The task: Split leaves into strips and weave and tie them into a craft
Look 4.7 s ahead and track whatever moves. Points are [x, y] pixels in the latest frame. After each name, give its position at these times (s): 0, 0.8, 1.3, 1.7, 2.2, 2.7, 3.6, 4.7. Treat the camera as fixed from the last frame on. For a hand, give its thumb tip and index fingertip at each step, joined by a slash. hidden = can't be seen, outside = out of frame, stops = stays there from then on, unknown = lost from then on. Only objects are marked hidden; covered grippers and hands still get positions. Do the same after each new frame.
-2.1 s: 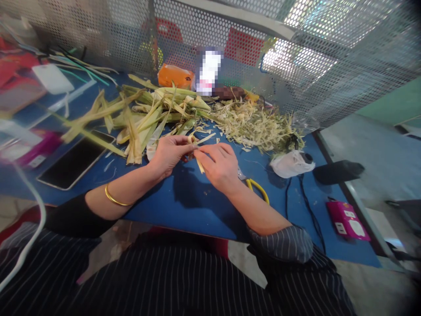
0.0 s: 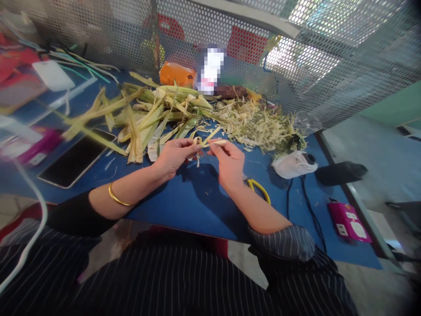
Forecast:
woven pale green leaf strips: [201, 146] [204, 149] [206, 157] [208, 165] [206, 168] [204, 156] [200, 152] [200, 148]
left hand: [205, 146]/[202, 150] [203, 153]/[204, 152] [201, 159]/[204, 158] [208, 169]/[209, 171] [210, 174]/[206, 178] [207, 157]/[204, 161] [208, 149]/[201, 155] [206, 149]/[202, 148]
right hand: [212, 144]/[210, 144] [203, 148]/[206, 161] [206, 147]/[206, 155] [213, 145]/[212, 153] [209, 147]/[208, 154] [214, 146]/[214, 150] [196, 167]/[193, 170] [207, 154]/[208, 163]

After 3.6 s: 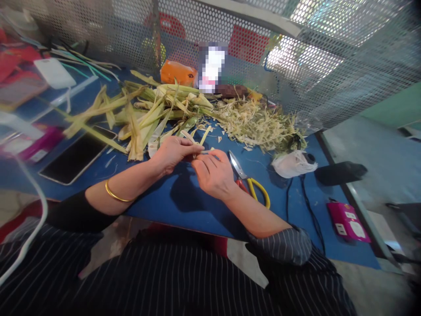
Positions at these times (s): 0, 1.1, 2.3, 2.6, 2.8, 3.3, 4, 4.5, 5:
woven pale green leaf strips: [201, 150] [200, 146] [205, 164] [206, 154] [208, 158] [207, 153] [203, 148] stops
left hand: [208, 147]/[201, 153] [207, 148]/[202, 146] [210, 172]/[208, 175] [213, 153]/[207, 162] [214, 153]/[208, 165] [212, 152]/[209, 155] [207, 150]/[203, 143] [205, 151]/[204, 150] [206, 146]/[204, 149]
right hand: [196, 165]/[193, 168] [208, 152]/[209, 162] [206, 154]/[209, 159] [223, 137]/[225, 138] [213, 146]/[214, 152] [230, 138]/[231, 137] [201, 161]/[203, 169] [209, 153]/[210, 152] [206, 160]/[209, 168]

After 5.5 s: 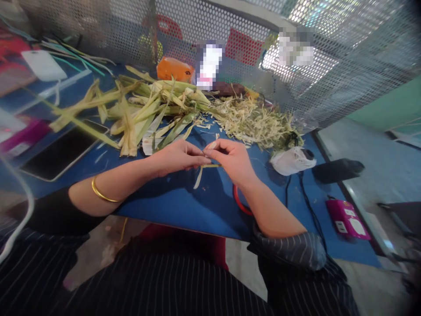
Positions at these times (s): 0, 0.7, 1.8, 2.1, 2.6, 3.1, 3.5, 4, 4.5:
woven pale green leaf strips: [206, 162] [206, 154] [202, 141] [200, 142] [208, 149] [202, 147] [201, 149] [202, 145] [203, 148]
left hand: [213, 162]/[201, 170] [211, 151]/[208, 161] [207, 143]/[203, 136] [205, 143]/[201, 137] [207, 138]/[210, 150] [204, 147]/[208, 144] [208, 149]/[207, 148] [206, 144]/[206, 144] [206, 148]/[208, 149]
right hand: [204, 150]/[207, 154] [222, 138]/[220, 133] [196, 156]/[198, 162] [197, 158]/[201, 168] [213, 143]/[216, 150] [202, 150]/[199, 151] [204, 150]/[201, 152] [200, 152]/[201, 162] [199, 154]/[191, 154]

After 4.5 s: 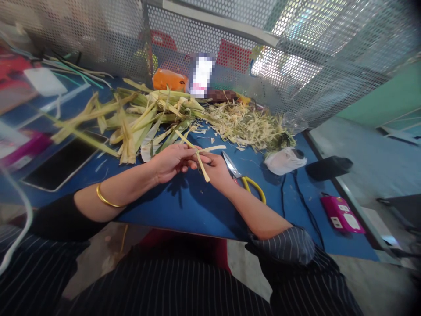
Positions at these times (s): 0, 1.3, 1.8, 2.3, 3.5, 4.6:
woven pale green leaf strips: [198, 153] [201, 165] [196, 150] [196, 149] [200, 164] [197, 151]
left hand: [201, 153]/[203, 153] [208, 166]/[209, 170] [200, 150]/[205, 148] [199, 149]/[202, 143] [208, 164]/[204, 168] [203, 155]/[200, 149]
right hand: [195, 158]/[188, 159] [202, 152]/[207, 161] [212, 144]/[210, 153] [196, 160]/[199, 169] [204, 152]/[204, 156] [195, 164]/[199, 174]

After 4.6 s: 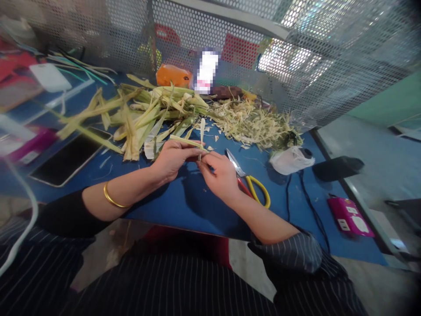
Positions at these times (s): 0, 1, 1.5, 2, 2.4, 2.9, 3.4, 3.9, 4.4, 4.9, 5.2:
woven pale green leaf strips: [201, 149] [197, 144] [202, 147] [200, 148] [197, 142] [204, 152] [204, 151] [204, 153] [206, 157] [209, 172] [205, 156]
left hand: [208, 152]/[205, 147] [204, 143]/[201, 145] [209, 145]/[210, 150] [203, 146]/[205, 148] [199, 141]/[200, 141] [207, 151]/[208, 153] [207, 153]/[207, 152] [207, 154]/[208, 155] [209, 154]/[214, 157] [216, 180]/[208, 190] [206, 159]/[207, 167]
right hand: [199, 162]/[203, 172] [208, 153]/[206, 160] [205, 155]/[199, 157] [206, 158]/[206, 167] [223, 143]/[215, 144] [205, 158]/[206, 166] [207, 157]/[205, 159] [218, 147]/[211, 154] [206, 162]/[208, 168] [207, 157]/[209, 158] [216, 160]/[213, 162]

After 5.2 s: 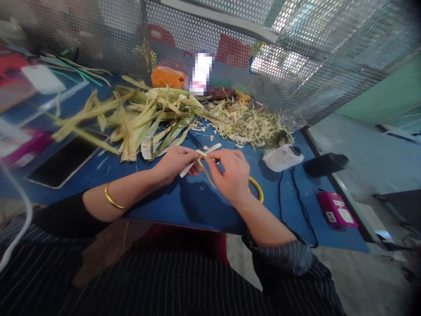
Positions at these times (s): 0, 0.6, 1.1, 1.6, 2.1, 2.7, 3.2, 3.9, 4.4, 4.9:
left hand: [201, 158]/[203, 166] [206, 156]/[207, 159] [208, 159]/[211, 158] [200, 149]/[195, 149] [206, 161]/[208, 159] [206, 154]/[203, 156] [207, 153]/[204, 152] [211, 164]/[209, 162] [203, 156]/[198, 148] [203, 161]/[197, 155]
right hand: [211, 159]/[208, 160] [201, 164]/[195, 163] [205, 154]/[207, 160] [206, 163]/[194, 159] [210, 154]/[209, 157] [215, 150]/[218, 147] [202, 160]/[201, 164] [211, 152]/[213, 158] [208, 154]/[208, 151] [208, 154]/[207, 152]

